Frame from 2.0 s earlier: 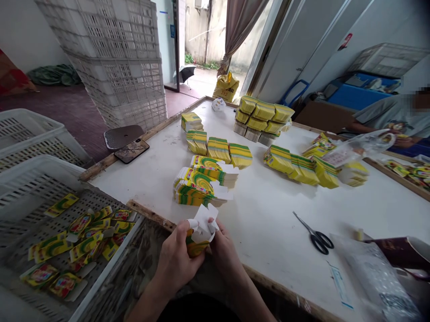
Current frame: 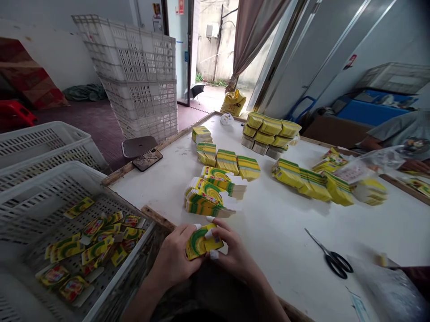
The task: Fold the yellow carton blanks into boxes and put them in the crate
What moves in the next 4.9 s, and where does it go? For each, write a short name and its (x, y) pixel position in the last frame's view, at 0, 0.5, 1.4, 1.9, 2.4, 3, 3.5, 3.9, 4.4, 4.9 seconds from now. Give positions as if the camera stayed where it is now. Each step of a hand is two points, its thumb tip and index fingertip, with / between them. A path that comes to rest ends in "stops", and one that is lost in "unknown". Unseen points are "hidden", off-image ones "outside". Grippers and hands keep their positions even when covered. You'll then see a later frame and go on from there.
yellow carton: (203, 241) (190, 234) (198, 238) (155, 220) hidden hidden hidden hidden hidden hidden
yellow carton: hidden hidden (207, 191) (207, 191) (213, 193) (174, 231) (191, 228) (198, 243) (204, 241) (207, 239)
left hand: (200, 252)/(200, 231) (193, 246)/(184, 224) (199, 245)/(191, 226) (165, 231)/(154, 222) (150, 223)/(162, 218) (158, 233)/(177, 222) (175, 220)/(178, 219) (206, 262)/(198, 226) (208, 249)/(196, 225) (213, 253)/(197, 224)
right hand: (207, 254)/(207, 237) (197, 238)/(198, 211) (214, 229)/(206, 213) (218, 213)/(217, 197) (218, 210)/(220, 192) (181, 259)/(187, 236) (202, 243)/(199, 241) (212, 245)/(202, 243) (223, 226)/(221, 231) unknown

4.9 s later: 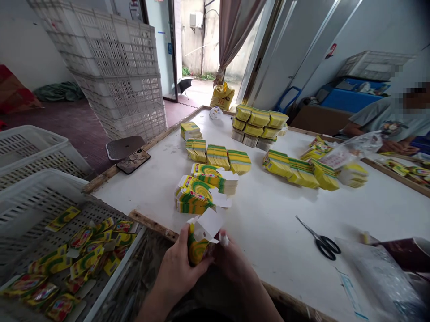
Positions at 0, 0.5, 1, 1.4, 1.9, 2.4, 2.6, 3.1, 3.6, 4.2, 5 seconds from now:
yellow carton: (201, 238) (200, 238) (201, 246) (193, 240) (197, 238) (194, 241) (170, 231) hidden hidden hidden hidden
yellow carton: hidden hidden hidden hidden hidden (198, 189) (198, 189) (201, 194) (171, 241) (177, 246) (200, 247)
left hand: (207, 252)/(189, 224) (204, 251)/(192, 224) (201, 256)/(197, 233) (195, 251)/(188, 229) (198, 252)/(191, 226) (195, 254)/(188, 231) (173, 243)/(155, 224) (150, 234)/(151, 221) (145, 241)/(177, 223) (165, 238)/(170, 234) (206, 259)/(189, 233)

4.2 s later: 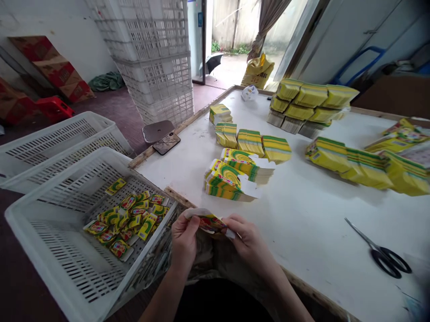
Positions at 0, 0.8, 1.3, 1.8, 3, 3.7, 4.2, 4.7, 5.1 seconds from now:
yellow carton: (208, 224) (230, 228) (233, 229) (234, 235) (240, 233) (223, 226) (225, 226) (157, 196) hidden
left hand: (198, 214)/(201, 211) (234, 241)/(218, 214) (241, 245)/(226, 208) (232, 240)/(229, 218) (234, 240)/(232, 223) (222, 233)/(218, 214) (221, 237)/(219, 214) (180, 202)/(140, 193) (207, 216)/(189, 195)
right hand: (227, 228)/(213, 227) (245, 217)/(243, 214) (246, 219)/(240, 220) (246, 232)/(241, 234) (244, 226)/(231, 214) (234, 233)/(223, 216) (230, 241)/(225, 221) (243, 194)/(245, 183) (238, 192)/(242, 176)

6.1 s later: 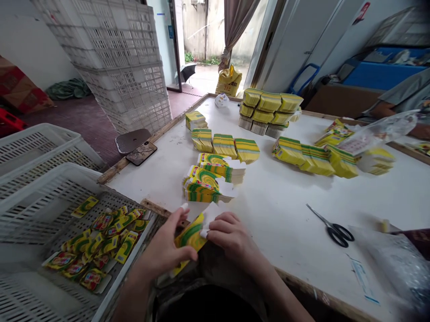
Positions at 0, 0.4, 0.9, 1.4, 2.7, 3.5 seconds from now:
yellow carton: (191, 236) (196, 232) (205, 237) (209, 244) (206, 238) (211, 242)
left hand: (198, 250)/(189, 207) (207, 230)/(187, 209) (212, 244)/(200, 218) (213, 252)/(206, 229) (209, 249)/(202, 226) (211, 253)/(205, 231)
right hand: (208, 237)/(201, 238) (215, 242)/(213, 228) (208, 223)/(199, 233) (225, 228)/(219, 233) (221, 220)/(220, 231) (221, 235)/(224, 231)

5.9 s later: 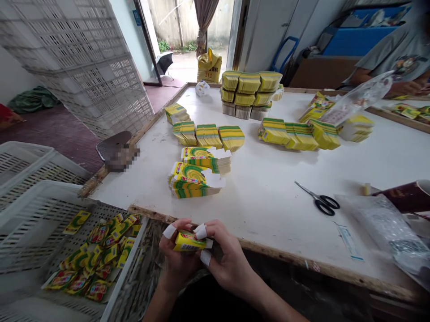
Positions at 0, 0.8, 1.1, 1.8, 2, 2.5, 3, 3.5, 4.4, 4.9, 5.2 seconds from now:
yellow carton: (192, 241) (190, 242) (198, 234) (205, 239) (205, 239) (206, 240) (206, 241) (202, 240) (206, 240) (206, 236) (202, 229)
right hand: (205, 252)/(197, 241) (202, 251)/(197, 242) (208, 244)/(207, 221) (213, 222)/(214, 229) (213, 224)/(216, 233) (213, 225)/(219, 238) (212, 229)/(217, 239) (211, 240)/(202, 242) (210, 228)/(215, 234) (210, 223)/(220, 231) (212, 214)/(215, 224)

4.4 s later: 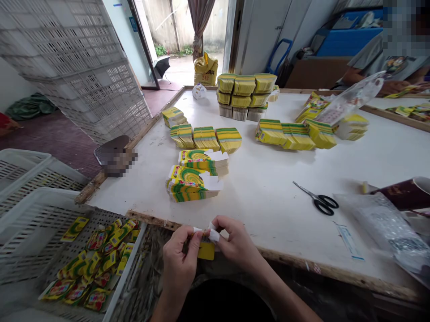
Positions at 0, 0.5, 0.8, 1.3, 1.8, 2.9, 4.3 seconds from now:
yellow carton: (205, 245) (204, 241) (200, 234) (197, 234) (191, 231) (200, 229) (193, 233)
left hand: (199, 234)/(201, 239) (199, 236)/(197, 223) (209, 243)/(185, 215) (204, 243)/(187, 217) (202, 236)/(184, 220) (196, 240)/(191, 219) (195, 245)/(185, 215)
right hand: (209, 232)/(213, 238) (209, 227)/(219, 235) (210, 218)/(213, 228) (208, 226)/(211, 224) (213, 231)/(200, 229) (212, 232)/(202, 209) (216, 236)/(197, 234)

